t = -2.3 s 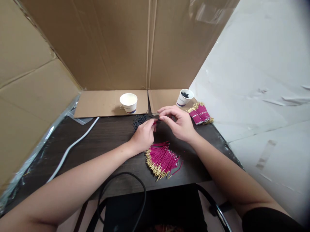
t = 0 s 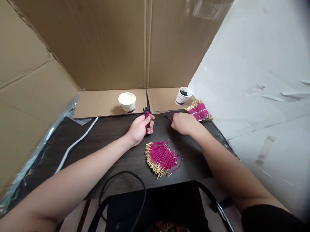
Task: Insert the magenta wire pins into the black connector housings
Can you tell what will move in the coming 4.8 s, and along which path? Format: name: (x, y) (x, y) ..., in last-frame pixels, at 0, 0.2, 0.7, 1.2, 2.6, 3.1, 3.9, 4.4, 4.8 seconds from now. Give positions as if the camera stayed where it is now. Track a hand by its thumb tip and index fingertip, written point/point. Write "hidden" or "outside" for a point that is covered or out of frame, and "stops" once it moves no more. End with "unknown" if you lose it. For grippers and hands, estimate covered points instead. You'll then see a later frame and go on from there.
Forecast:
white paper cup: (127, 102) (127, 102) (127, 102) (127, 102) (152, 115) (152, 123) (150, 123) stops
bunch of black-tipped magenta wires: (146, 116) (146, 115) (148, 117) (148, 117) (141, 115) (146, 125) (146, 127) (148, 129) (151, 128)
black-tipped magenta wire: (170, 119) (170, 119) (155, 111) hidden hidden hidden hidden hidden hidden
left hand: (153, 116)/(153, 119) (152, 115)/(152, 118) (160, 115)/(156, 119) (157, 114)/(154, 118) (141, 116)/(138, 123) (148, 128)/(148, 126) (137, 110)/(138, 109) (143, 120)/(142, 109) (151, 140)/(155, 112)
right hand: (174, 123)/(176, 121) (174, 121)/(176, 120) (154, 117)/(156, 122) (150, 122)/(151, 125) (156, 122)/(147, 108) (155, 129)/(147, 116) (154, 130)/(147, 115) (153, 133)/(147, 118) (154, 130)/(151, 115)

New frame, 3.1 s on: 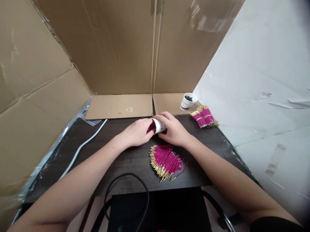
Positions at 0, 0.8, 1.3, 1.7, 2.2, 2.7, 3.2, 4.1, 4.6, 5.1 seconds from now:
white paper cup: (158, 126) (156, 126) (156, 128) (157, 127) (157, 127) (152, 122) stops
left hand: (153, 131)/(153, 129) (144, 113)/(145, 112) (149, 123)/(149, 113) (156, 142)/(161, 115) (154, 135)/(161, 118) (153, 129)/(155, 114) stops
right hand: (160, 132)/(152, 119) (159, 133)/(153, 118) (158, 136)/(153, 121) (159, 133)/(156, 118) (161, 133)/(158, 116) (160, 130)/(158, 127) (161, 129)/(158, 126) (161, 130)/(157, 127) (164, 124)/(162, 121) (160, 129)/(155, 125)

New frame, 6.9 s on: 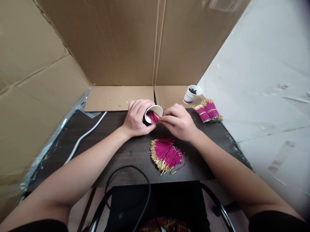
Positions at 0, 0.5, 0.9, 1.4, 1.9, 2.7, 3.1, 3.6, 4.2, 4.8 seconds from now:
white paper cup: (153, 115) (150, 111) (130, 97) (134, 101) (133, 102) (132, 100) stops
bunch of black-tipped magenta wires: (153, 118) (149, 114) (130, 100) (134, 105) stops
magenta wire with gold pin: (157, 116) (161, 110) (162, 111) (161, 113) (162, 113) (163, 113) (164, 110) (167, 105) (168, 107) (166, 109)
left hand: (154, 121)/(155, 105) (150, 117)/(150, 101) (135, 104)/(129, 88) (139, 111)/(132, 89) (139, 111)/(131, 87) (157, 116)/(157, 114) (154, 113)/(155, 114) (155, 118)/(156, 116) (148, 122)/(149, 119) (149, 119)/(149, 120)
right hand: (162, 122)/(159, 119) (169, 114)/(169, 112) (169, 110)/(170, 110) (164, 113)/(167, 114) (165, 110)/(169, 111) (169, 110)/(172, 111) (172, 106)/(175, 108) (176, 101)/(179, 104) (175, 103)/(178, 105) (173, 105)/(176, 108)

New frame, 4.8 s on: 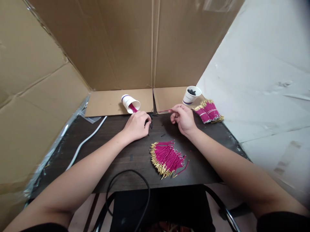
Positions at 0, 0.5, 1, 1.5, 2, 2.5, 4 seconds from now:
left hand: (149, 122)/(149, 123) (153, 115)/(152, 115) (153, 115)/(152, 115) (153, 116)/(152, 116) (154, 116)/(154, 115) (154, 116)/(153, 114) (154, 116)/(152, 113)

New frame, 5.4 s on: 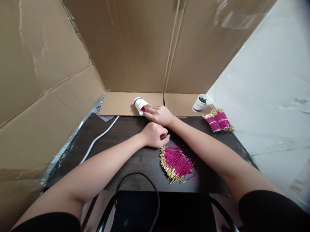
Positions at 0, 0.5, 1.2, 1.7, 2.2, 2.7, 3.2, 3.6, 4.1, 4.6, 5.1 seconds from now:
magenta wire with gold pin: hidden hidden (168, 145) (170, 139) (176, 120) (176, 120) (175, 120) (175, 120) stops
left hand: (169, 136)/(161, 140) (164, 127)/(161, 130) (165, 130)/(166, 126) (165, 128)/(165, 125) (170, 131)/(171, 127) (173, 141)/(173, 138) (170, 135)/(170, 137) (172, 137)/(173, 137) (170, 133)/(170, 132) (168, 129)/(168, 130) (166, 122)/(167, 118)
right hand: (147, 116)/(145, 115) (162, 115)/(160, 115) (172, 146)/(171, 147) (174, 139)/(175, 140) (178, 122)/(176, 120) (177, 122)/(175, 121) (178, 121)/(174, 120) (178, 122)/(174, 121) (178, 122)/(176, 120) (177, 122)/(175, 121) (177, 122)/(175, 123)

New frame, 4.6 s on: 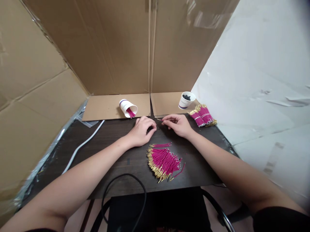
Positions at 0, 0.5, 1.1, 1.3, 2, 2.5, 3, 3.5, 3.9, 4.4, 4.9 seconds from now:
left hand: (155, 129)/(155, 130) (152, 122)/(153, 119) (153, 123)/(155, 123) (153, 123)/(155, 123) (153, 125)/(156, 124) stops

